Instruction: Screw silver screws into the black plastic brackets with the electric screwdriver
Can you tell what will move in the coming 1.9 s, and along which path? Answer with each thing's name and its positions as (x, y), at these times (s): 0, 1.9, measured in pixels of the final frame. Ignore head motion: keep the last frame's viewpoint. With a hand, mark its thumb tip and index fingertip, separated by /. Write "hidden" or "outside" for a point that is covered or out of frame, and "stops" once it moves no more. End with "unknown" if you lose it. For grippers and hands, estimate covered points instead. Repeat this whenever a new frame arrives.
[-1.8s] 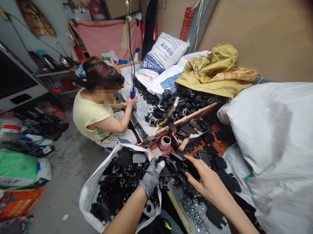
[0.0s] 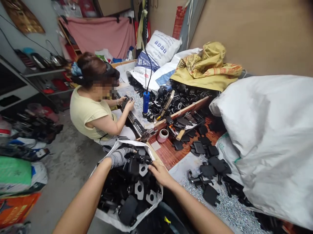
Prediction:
right hand: (149, 166)/(147, 165) (149, 165)/(146, 159)

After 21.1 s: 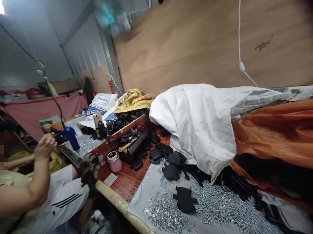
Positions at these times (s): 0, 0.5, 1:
black plastic bracket: (136, 163) (139, 162) (149, 173)

